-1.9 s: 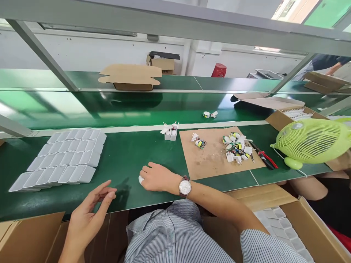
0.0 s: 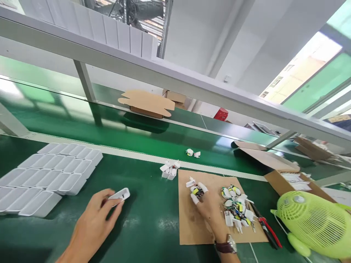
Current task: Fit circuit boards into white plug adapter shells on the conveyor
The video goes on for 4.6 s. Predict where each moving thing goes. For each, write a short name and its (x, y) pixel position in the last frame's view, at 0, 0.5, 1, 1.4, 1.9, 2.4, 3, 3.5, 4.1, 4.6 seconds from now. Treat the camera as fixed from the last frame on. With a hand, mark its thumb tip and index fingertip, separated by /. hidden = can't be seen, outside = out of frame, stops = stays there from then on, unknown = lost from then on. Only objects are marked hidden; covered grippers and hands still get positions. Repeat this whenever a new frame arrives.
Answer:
white adapter shell: (120, 196) (146, 184) (147, 181) (147, 185) (145, 185) (142, 185) (141, 184) (141, 185) (143, 187) (145, 188)
circuit board with white plug: (196, 191) (194, 191) (194, 191) (193, 193) (166, 209) (158, 207) (159, 193) (161, 184) (154, 187) (154, 187)
circuit board with white plug: (191, 153) (191, 153) (209, 174) (213, 184) stops
left hand: (118, 201)/(118, 201) (153, 188)/(151, 179) (149, 187)/(151, 176) (152, 192)/(148, 175) (150, 191)/(149, 175) (147, 191)/(146, 176) (140, 190)/(145, 172) (146, 193)/(142, 184) (144, 192)/(146, 172) (146, 192)/(150, 173)
right hand: (195, 192)/(197, 182) (192, 161)/(189, 155) (219, 178)/(214, 174) (193, 198)/(191, 187) (177, 197)/(167, 191) (157, 210)/(158, 194) (164, 198)/(160, 184) (166, 191)/(166, 176) (158, 195)/(159, 179) (158, 195)/(157, 178)

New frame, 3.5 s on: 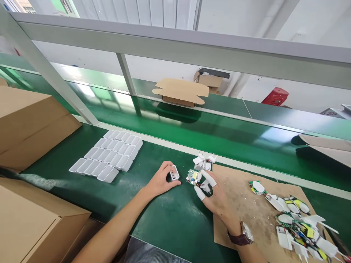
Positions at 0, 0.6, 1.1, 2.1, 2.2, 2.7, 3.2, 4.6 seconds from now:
white adapter shell: (174, 173) (177, 176) (179, 177) (178, 178) (178, 177) (182, 180) (186, 177) (185, 181)
circuit board with white plug: (194, 178) (188, 180) (188, 179) (188, 178) (187, 178) (185, 182) (182, 176) (183, 177)
left hand: (178, 182)/(175, 173) (177, 180)/(179, 162) (179, 181)/(183, 164) (179, 182)/(183, 165) (179, 182)/(183, 165) (180, 183)/(185, 172) (180, 182)/(179, 162) (176, 170)/(177, 163)
right hand: (200, 185)/(200, 170) (192, 187)/(194, 172) (191, 188)/(191, 171) (191, 187)/(191, 169) (191, 187)/(190, 169) (197, 182)/(190, 174) (190, 186)/(186, 172) (187, 187)/(185, 174)

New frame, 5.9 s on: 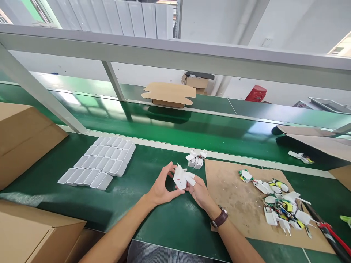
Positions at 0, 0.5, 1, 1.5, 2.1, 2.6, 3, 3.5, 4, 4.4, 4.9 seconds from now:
white adapter shell: (180, 180) (178, 179) (177, 158) (186, 159) stops
circuit board with white plug: (179, 172) (181, 173) (179, 153) (188, 150) hidden hidden hidden hidden hidden hidden hidden
circuit board with white plug: (246, 176) (246, 176) (246, 176) (246, 176) (246, 176) (228, 183) (196, 185) (196, 185) (196, 185) (196, 185) (193, 183)
white adapter shell: (119, 168) (119, 168) (119, 168) (119, 168) (160, 169) (175, 168) (178, 173) (178, 176) stops
circuit board with white plug: (303, 158) (303, 158) (303, 158) (303, 158) (303, 158) (303, 158) (303, 158) (258, 147) (261, 150) (252, 195) (252, 195)
left hand: (183, 191)/(171, 163) (182, 188)/(174, 164) (179, 163)/(174, 149) (165, 163)/(162, 151) (162, 171)/(159, 173) (177, 175)/(178, 167) (178, 180)/(180, 176) (180, 180)/(179, 163) (179, 180)/(179, 166) (182, 183)/(183, 168) (179, 183)/(176, 161)
right hand: (185, 174)/(178, 173) (183, 174)/(176, 173) (206, 163)/(207, 156) (204, 168)/(204, 159) (215, 168)/(214, 158) (226, 182)/(219, 176) (204, 176)/(200, 175) (247, 147)/(249, 144) (259, 152)/(254, 148) (253, 198)/(241, 189) (201, 187)/(193, 174)

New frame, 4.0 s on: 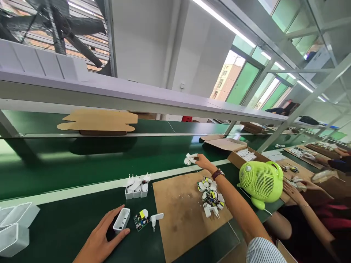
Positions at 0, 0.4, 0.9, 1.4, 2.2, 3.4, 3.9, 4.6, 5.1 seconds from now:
circuit board with white plug: (143, 220) (143, 220) (141, 219) (119, 214) (117, 218) (119, 219) (112, 218) stops
white adapter shell: (122, 220) (122, 221) (116, 223) (113, 221) (112, 222) (116, 218) (120, 218) stops
circuit board with white plug: (190, 159) (191, 201) (194, 200) stops
left hand: (123, 226)/(123, 206) (126, 229)/(126, 206) (121, 231)/(115, 203) (117, 231)/(112, 202) (118, 227)/(112, 201) (114, 227)/(116, 202) (116, 221)/(113, 200) (114, 220)/(118, 212) (111, 218)/(113, 221)
right hand: (190, 161)/(188, 159) (192, 203)/(184, 199) (150, 220)/(140, 209) (132, 217)/(126, 203) (131, 225)/(123, 210) (130, 221)/(124, 207) (126, 223)/(118, 214) (128, 223)/(118, 216) (125, 225)/(117, 215)

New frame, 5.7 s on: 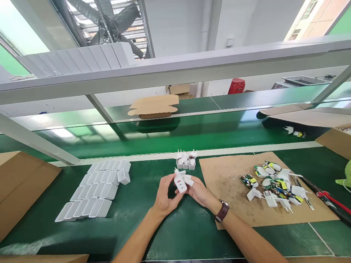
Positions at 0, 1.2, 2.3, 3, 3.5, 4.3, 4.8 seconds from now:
circuit board with white plug: (251, 183) (251, 183) (251, 183) (251, 183) (251, 183) (229, 183) (191, 176)
white adapter shell: (123, 177) (123, 177) (123, 177) (116, 180) (174, 171) (179, 176) (178, 176)
bunch of assembled white adapters: (186, 161) (175, 165) (169, 131) (157, 138) stops
left hand: (181, 189)/(174, 175) (181, 172)/(158, 157) (170, 135)/(154, 127) (125, 178)/(120, 178) (178, 174)/(176, 176) (180, 181)/(178, 168) (180, 183)/(177, 168)
right hand: (183, 175)/(174, 177) (187, 177)/(187, 159) (185, 188)/(178, 179) (186, 181)/(179, 170) (219, 179)/(217, 170) (229, 185)/(227, 176) (195, 173)/(189, 169)

